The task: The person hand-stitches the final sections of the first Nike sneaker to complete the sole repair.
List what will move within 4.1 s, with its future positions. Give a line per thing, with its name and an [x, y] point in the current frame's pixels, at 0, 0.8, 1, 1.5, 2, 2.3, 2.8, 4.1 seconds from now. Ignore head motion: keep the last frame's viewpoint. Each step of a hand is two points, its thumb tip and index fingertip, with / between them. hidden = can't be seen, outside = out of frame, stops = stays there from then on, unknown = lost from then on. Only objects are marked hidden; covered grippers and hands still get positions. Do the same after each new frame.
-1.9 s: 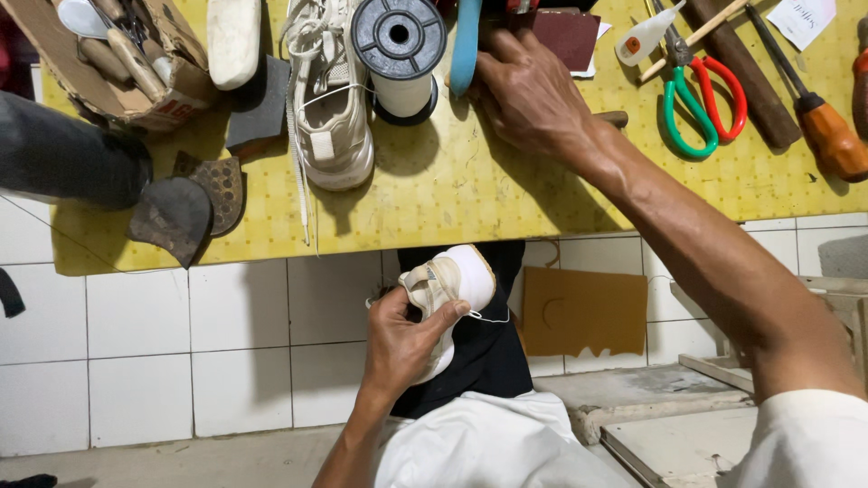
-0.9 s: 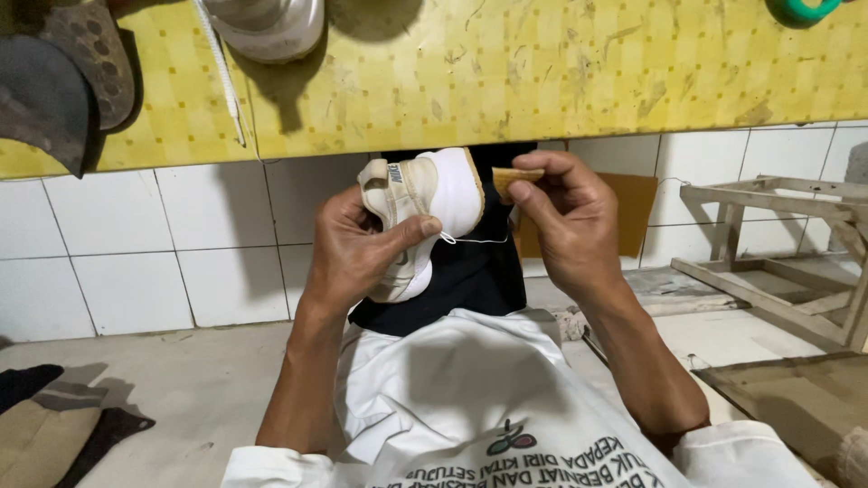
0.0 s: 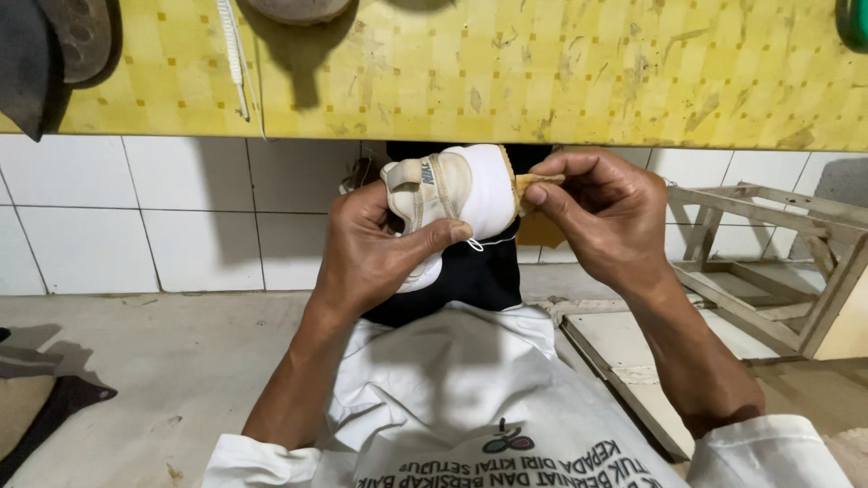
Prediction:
small tan rubber piece: [534, 184] [519, 184] [516, 186] [517, 185] [521, 183] [522, 182] stops

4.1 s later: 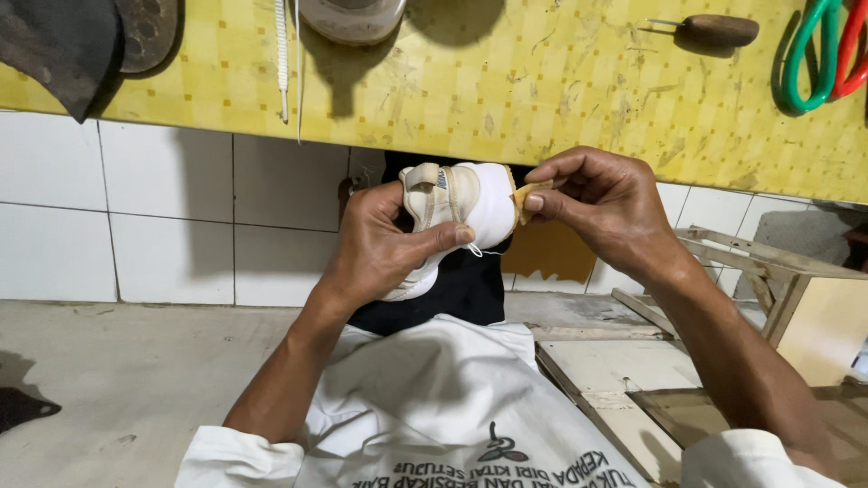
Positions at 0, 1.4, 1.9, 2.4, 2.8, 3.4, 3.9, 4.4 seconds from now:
cream Nike sneaker with gum sole: [450, 217] [442, 212] [444, 208] [444, 217] [438, 240] [456, 269] [468, 281] [474, 272]
small tan rubber piece: [526, 195] [512, 205] [512, 206] [515, 202] [676, 138] [762, 37] hidden hidden
stitching awl with dark wooden handle: [711, 28] [711, 28] [711, 28] [711, 28] [711, 28] [711, 28] [628, 159] [553, 280]
white stitching thread: [479, 251] [463, 247] [464, 244] [472, 249] [472, 276] [501, 285] [513, 271] [516, 270]
left hand: [466, 232]/[446, 224] [462, 227]/[445, 208] [465, 224]/[444, 216] [469, 230]/[446, 216] [454, 258]/[410, 256] [476, 259]/[455, 246] [479, 245]/[481, 231] [482, 239]/[473, 236]
right hand: [523, 201]/[528, 177] [514, 210]/[521, 189] [516, 213]/[522, 193] [518, 209]/[523, 186] [686, 128]/[693, 128] [775, 21]/[811, 10] [710, 43]/[703, 48] [544, 275]/[534, 249]

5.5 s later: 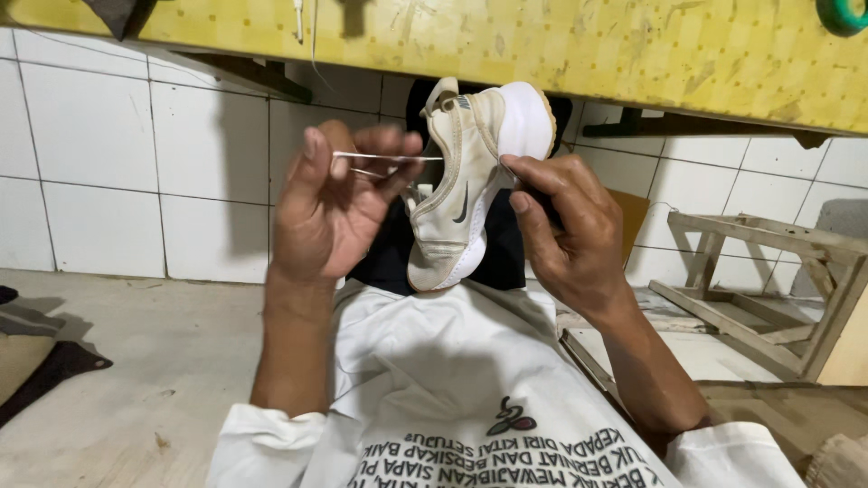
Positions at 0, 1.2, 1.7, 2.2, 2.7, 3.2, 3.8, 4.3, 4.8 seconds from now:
cream Nike sneaker with gum sole: [471, 183] [496, 170] [505, 170] [504, 167] [502, 167] [498, 168] stops
stitching awl with dark wooden handle: [534, 197] [600, 232] [641, 231] [583, 214] [589, 215] [587, 221] [578, 211] [561, 219] [559, 219]
white stitching thread: [387, 157] [551, 183] [565, 187] [538, 185] [539, 184] [534, 181] [530, 179] [525, 183] [514, 176]
left hand: [322, 136]/[349, 175] [528, 189]/[459, 193] [538, 193]/[471, 199] [532, 201]/[472, 197] [530, 197]/[471, 193] [529, 202]/[464, 184] [524, 205]/[461, 179] [549, 217]/[468, 181] [520, 189]/[470, 172]
right hand: [518, 189]/[505, 152] [564, 225]/[582, 214] [594, 215]/[608, 205] [543, 206]/[546, 194] [554, 206]/[559, 194] [549, 207]/[554, 194] [544, 197]/[549, 185] [531, 205]/[535, 197] [524, 206]/[529, 197]

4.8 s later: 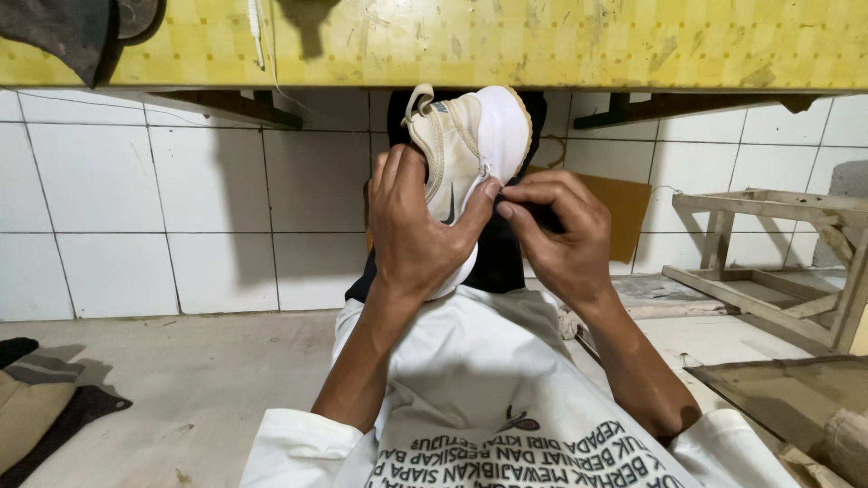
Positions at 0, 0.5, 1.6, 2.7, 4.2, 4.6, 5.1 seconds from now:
cream Nike sneaker with gum sole: [464, 169] [467, 169] [469, 171] [462, 185] [458, 167] [448, 170] [439, 168]
stitching awl with dark wooden handle: [537, 211] [543, 206] [542, 207] hidden [559, 138] [527, 145] [523, 147]
white stitching thread: [487, 174] [496, 176] [495, 172] [593, 186] [494, 162] [493, 182] [381, 157]
left hand: [493, 185]/[443, 175] [496, 185]/[446, 189] [499, 186]/[451, 189] [491, 183]/[440, 196] [494, 178]/[437, 186] [477, 201]/[430, 177] [398, 153]/[385, 162]
right hand: [503, 203]/[506, 193] [513, 196]/[517, 183] [510, 194]/[520, 183] [674, 269]/[681, 264] [509, 114]/[525, 119] [487, 122]/[505, 127] [490, 122]/[507, 127]

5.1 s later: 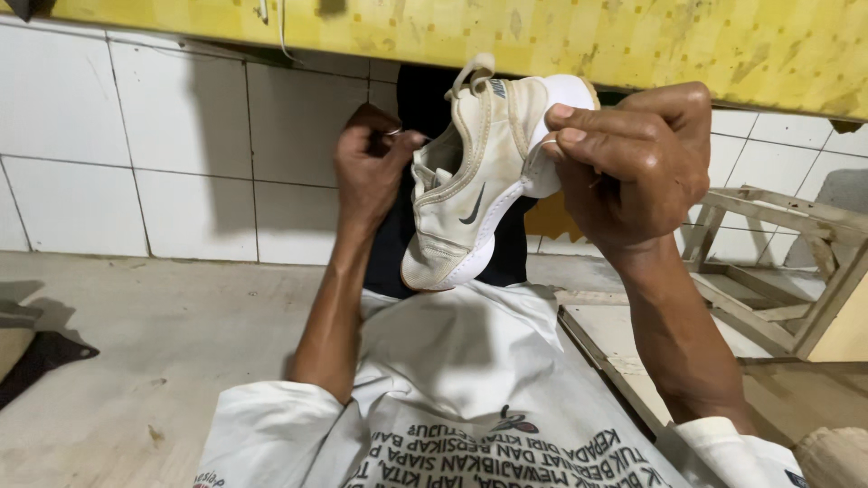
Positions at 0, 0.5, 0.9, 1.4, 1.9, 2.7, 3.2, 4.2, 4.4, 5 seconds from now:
cream Nike sneaker with gum sole: [481, 179] [475, 172] [480, 187] [496, 189] [515, 195] [514, 200] [510, 203] stops
stitching awl with dark wooden handle: [590, 171] [592, 172] [593, 174] [612, 174] [712, 211] [628, 213] [631, 211] [627, 193] stops
white stitching thread: [396, 133] hidden hidden hidden [574, 180] [560, 182] stops
left hand: [417, 132]/[399, 137] [433, 103]/[411, 128] [391, 141]/[366, 121] [521, 197]/[509, 175] [541, 191]/[539, 134] [544, 190]/[549, 143] stops
right hand: [554, 133]/[574, 144] [548, 140]/[562, 148] [556, 137]/[572, 145] [564, 144]/[581, 149] [690, 211]/[703, 183] [594, 206]/[590, 172] [606, 203]/[591, 170] [607, 187]/[589, 171] stops

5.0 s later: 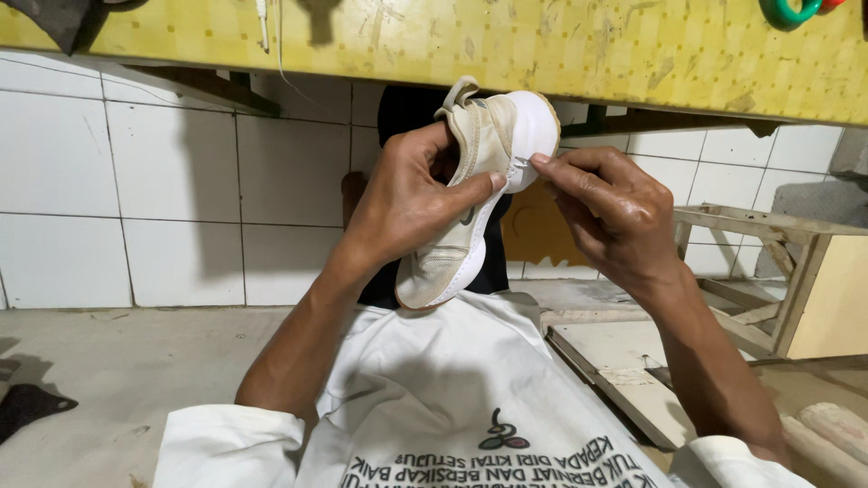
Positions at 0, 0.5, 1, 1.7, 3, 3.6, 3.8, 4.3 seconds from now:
cream Nike sneaker with gum sole: [473, 190] [489, 191] [496, 187] [487, 177] [491, 168] [528, 169] [538, 167] [532, 165]
stitching awl with dark wooden handle: [572, 182] [563, 187] [550, 176] [530, 172] [569, 160] [598, 145] [605, 148] hidden
white stitching thread: [519, 165] [530, 172] [398, 151] [401, 142] [443, 149] [419, 153] [413, 154] [399, 156]
left hand: [501, 177]/[503, 138] [508, 189]/[509, 143] [512, 203]/[497, 185] [503, 193]/[471, 197] [404, 151]/[404, 161] [511, 156]/[506, 162] [510, 159]/[497, 186] [510, 170]/[501, 184]
right hand: [557, 177]/[539, 161] [555, 199]/[549, 173] [568, 196]/[556, 174] [543, 186]/[541, 175] [548, 153]/[573, 148] [577, 139]/[596, 136] [584, 143]/[606, 134] [578, 159]/[579, 76]

